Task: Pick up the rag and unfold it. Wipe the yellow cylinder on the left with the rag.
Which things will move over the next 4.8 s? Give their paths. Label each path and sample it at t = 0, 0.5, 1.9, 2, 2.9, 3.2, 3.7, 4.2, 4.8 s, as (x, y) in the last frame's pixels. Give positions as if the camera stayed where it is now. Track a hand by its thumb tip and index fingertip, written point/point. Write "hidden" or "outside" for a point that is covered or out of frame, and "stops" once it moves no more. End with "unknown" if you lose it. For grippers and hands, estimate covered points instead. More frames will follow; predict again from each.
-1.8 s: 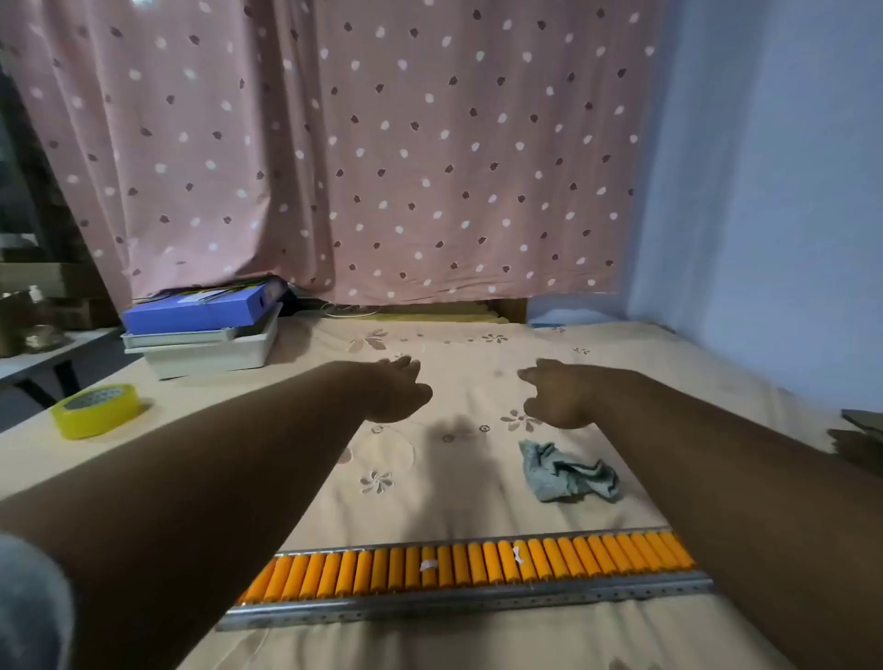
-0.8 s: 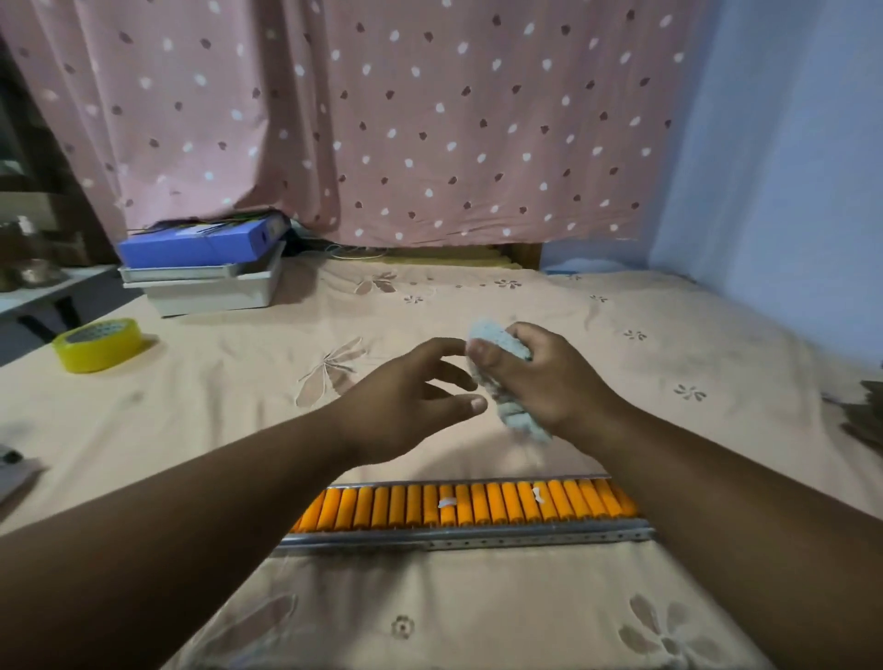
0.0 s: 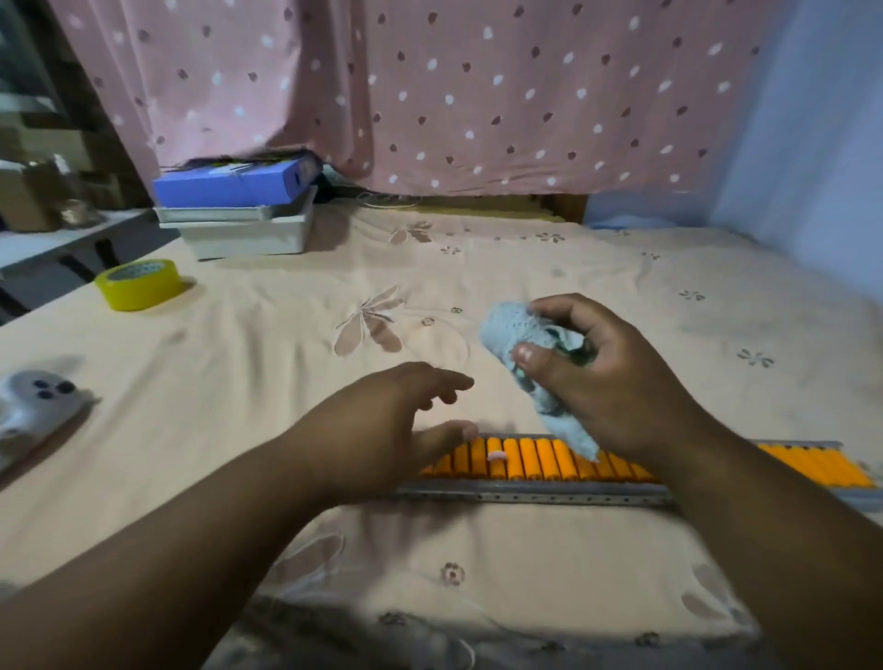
light blue-green rag: (538, 362) (534, 411) (609, 416) (601, 440) (601, 476) (668, 408) (523, 430) (366, 431) (460, 493)
left hand: (475, 426)/(475, 376) (466, 486)/(446, 414) (456, 486)/(431, 431) (457, 487)/(433, 430) (458, 489)/(432, 430) (453, 491)/(430, 431) (373, 499)/(362, 435) (325, 512)/(321, 401) (328, 510)/(292, 357)
right hand: (520, 344)/(521, 318) (529, 433)/(507, 385) (604, 432)/(589, 400) (598, 456)/(581, 425) (593, 491)/(581, 465) (655, 420)/(654, 395) (512, 441)/(513, 415) (360, 434)/(370, 414) (449, 454)/(439, 433)

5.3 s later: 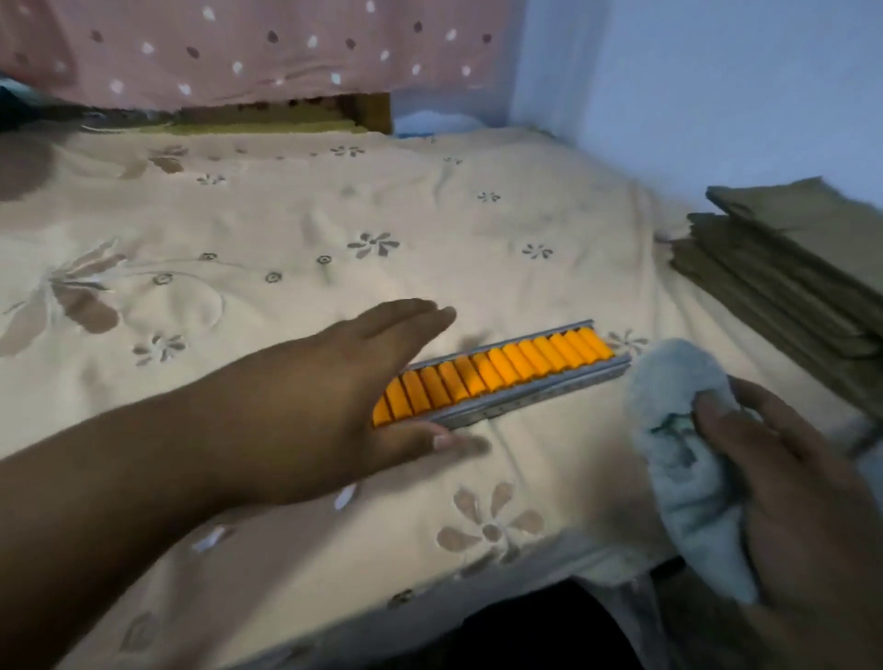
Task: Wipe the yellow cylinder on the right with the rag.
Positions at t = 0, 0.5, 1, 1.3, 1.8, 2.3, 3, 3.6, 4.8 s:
light blue-green rag: (686, 456) (673, 340) (637, 352) (545, 355) (369, 379) (615, 313) (555, 331) (514, 333) (414, 326)
left hand: (463, 441)/(466, 289) (629, 402)/(619, 321) (516, 439)/(526, 340) (365, 486)/(386, 377) outside/(35, 422) (262, 447)/(282, 386) (459, 424)/(437, 326) (453, 429)/(427, 336) (315, 472)/(276, 446)
right hand: (728, 416)/(674, 394) (674, 301)/(678, 289) (632, 317)/(636, 308) (535, 313)/(537, 302) (347, 329)/(349, 308) (599, 274)/(608, 247) (566, 344)/(562, 339) (519, 339)/(508, 323) (415, 332)/(402, 302)

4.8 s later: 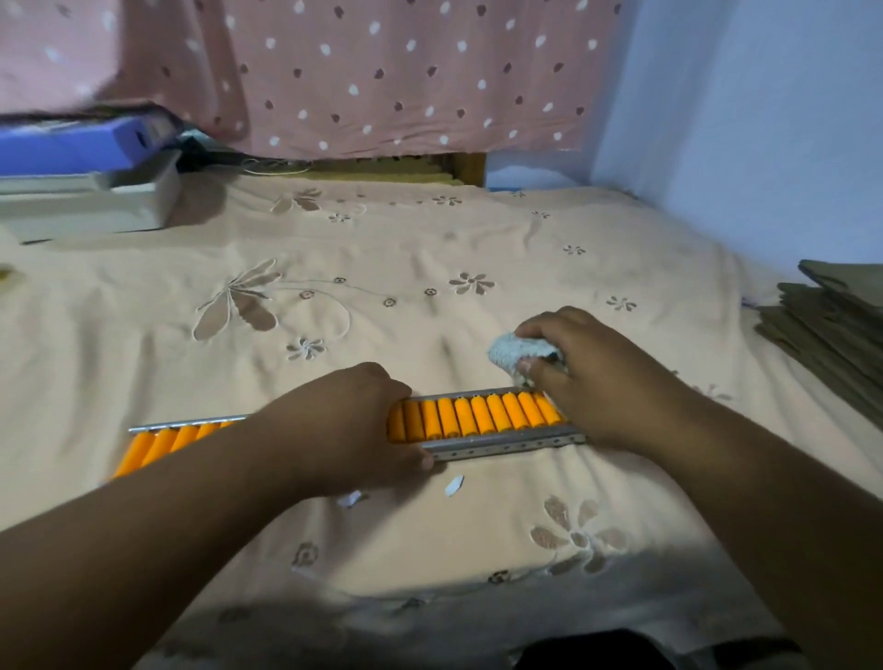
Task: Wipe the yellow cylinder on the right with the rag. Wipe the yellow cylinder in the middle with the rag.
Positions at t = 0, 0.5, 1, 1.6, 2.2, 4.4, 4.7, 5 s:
light blue-green rag: (521, 354) (470, 379) (368, 446) (338, 423) (271, 427) (742, 524) (795, 502) (735, 358)
left hand: (436, 459)/(401, 435) (401, 460)/(375, 427) (364, 475)/(330, 441) (297, 483)/(290, 422) (194, 499)/(223, 419) (676, 479)/(690, 388) (696, 458)/(682, 380) (639, 429)/(623, 384)
right hand: (523, 358)/(512, 333) (468, 380)/(454, 359) (364, 446)/(348, 443) (335, 425)/(322, 407) (266, 431)/(249, 409) (739, 535)/(726, 484) (789, 505)/(792, 455) (726, 365)/(714, 333)

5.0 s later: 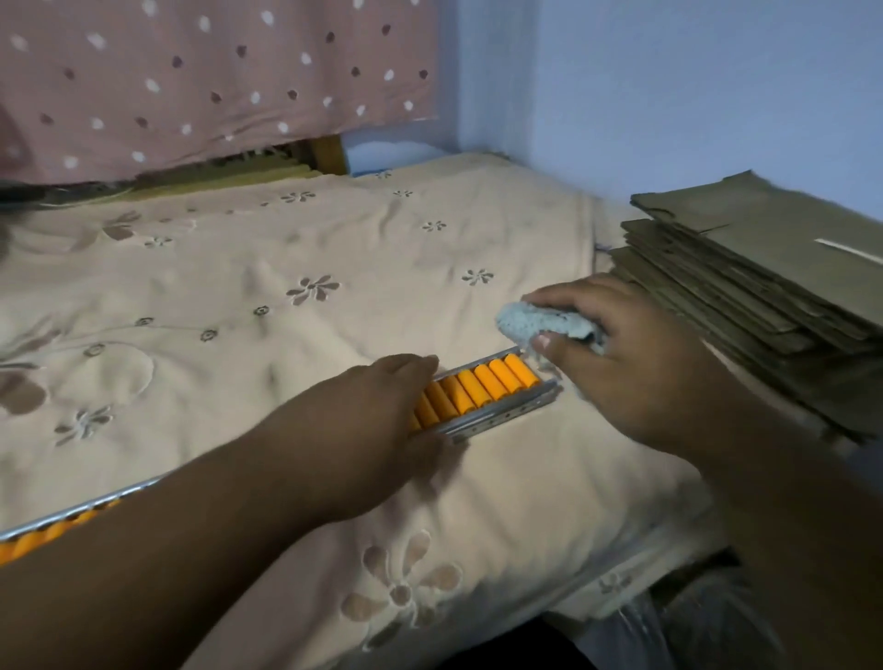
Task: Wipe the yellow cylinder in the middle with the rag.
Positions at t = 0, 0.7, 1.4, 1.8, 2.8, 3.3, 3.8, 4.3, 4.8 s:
light blue-green rag: (548, 326) (527, 358) (452, 339) (441, 432) (319, 421) (267, 400) (212, 466) (139, 554) (32, 545)
left hand: (460, 434)/(448, 380) (455, 440)/(411, 417) (434, 446)/(397, 420) (389, 470)/(345, 437) (219, 547)/(224, 486) (185, 559)/(188, 488) (123, 580)/(112, 542) (68, 592)/(54, 546) outside
right hand: (540, 336)/(522, 302) (547, 353)/(502, 351) (460, 347)/(428, 326) (444, 438)/(418, 426) (324, 424)/(291, 410) (280, 400)/(240, 380) (219, 444)/(179, 432) (141, 544)/(111, 538) (29, 551)/(4, 534)

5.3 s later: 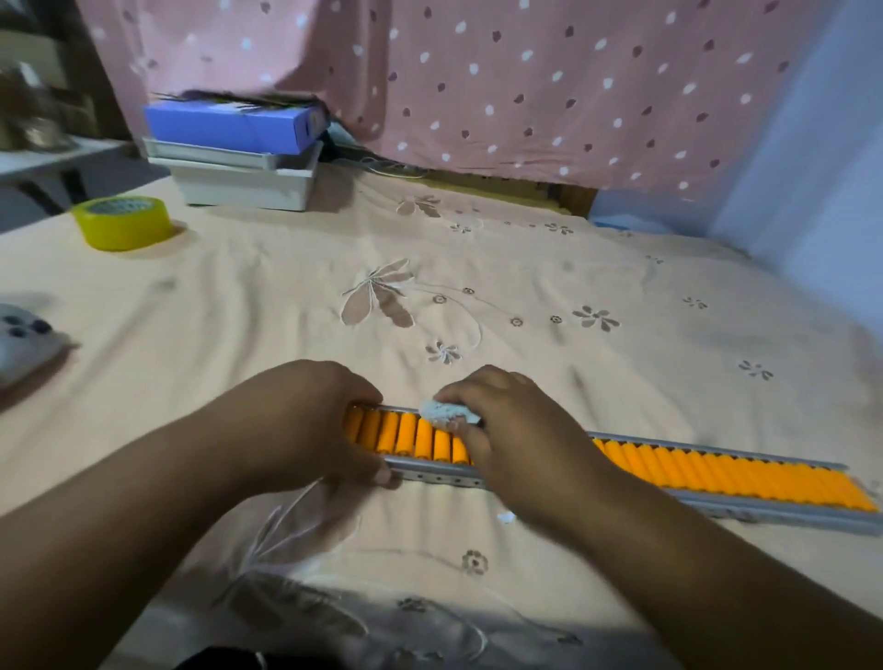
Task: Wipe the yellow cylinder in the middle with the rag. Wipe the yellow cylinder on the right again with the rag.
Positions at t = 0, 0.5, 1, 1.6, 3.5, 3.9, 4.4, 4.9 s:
light blue-green rag: (448, 413) (387, 407) (314, 393) (705, 521) (797, 475) (845, 457) (748, 482) (649, 437)
left hand: (396, 483)/(368, 430) (338, 486)/(352, 360) (333, 490)/(300, 321) (490, 519)/(512, 403) (595, 504)/(581, 420) (629, 500)/(605, 408) (601, 489)/(596, 405) (589, 500)/(565, 435)
right hand: (451, 418)/(433, 396) (388, 411)/(375, 388) (316, 400)/(298, 376) (684, 533)/(710, 471) (786, 477)/(786, 467) (846, 456)/(846, 432) (742, 486)/(732, 472) (644, 435)/(630, 413)

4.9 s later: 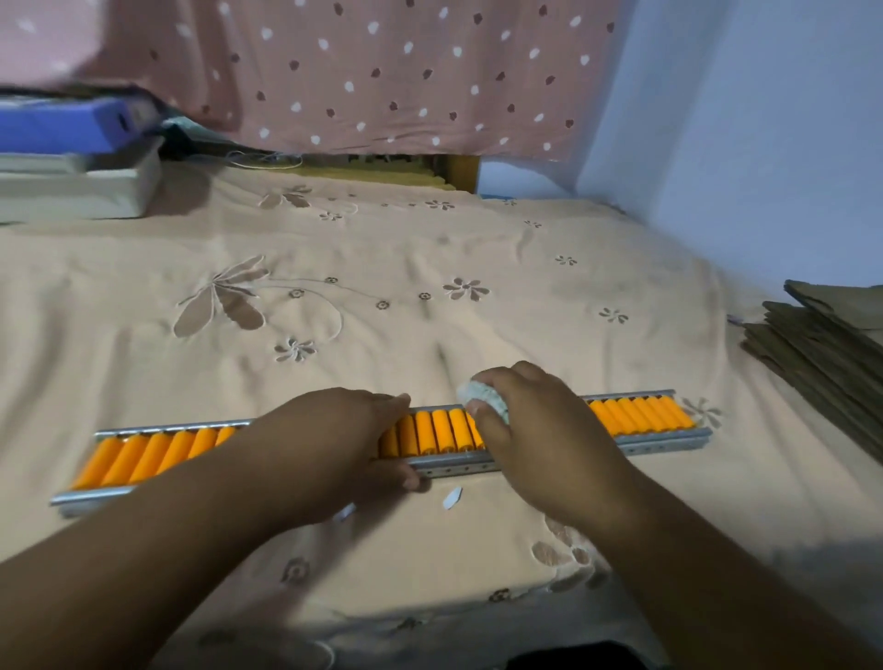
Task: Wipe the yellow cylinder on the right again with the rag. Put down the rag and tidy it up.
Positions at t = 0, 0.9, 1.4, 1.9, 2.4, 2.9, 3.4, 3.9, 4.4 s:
light blue-green rag: (484, 398) (446, 385) (439, 389) (209, 445) (211, 415) (141, 395) (41, 479) (206, 510) (427, 317)
left hand: (425, 475)/(411, 412) (401, 492)/(403, 391) (195, 520)/(235, 403) (77, 520)/(115, 408) (74, 518)/(102, 393) (97, 515)/(79, 374) (64, 515)/(74, 375) (131, 529)/(170, 401) (392, 289)/(385, 287)
right hand: (475, 397)/(469, 378) (431, 383)/(426, 367) (423, 384)/(422, 368) (214, 464)/(221, 455) (229, 478)/(214, 459) (130, 404)/(127, 387) (5, 483)/(26, 479) (155, 479)/(178, 441) (440, 320)/(447, 276)

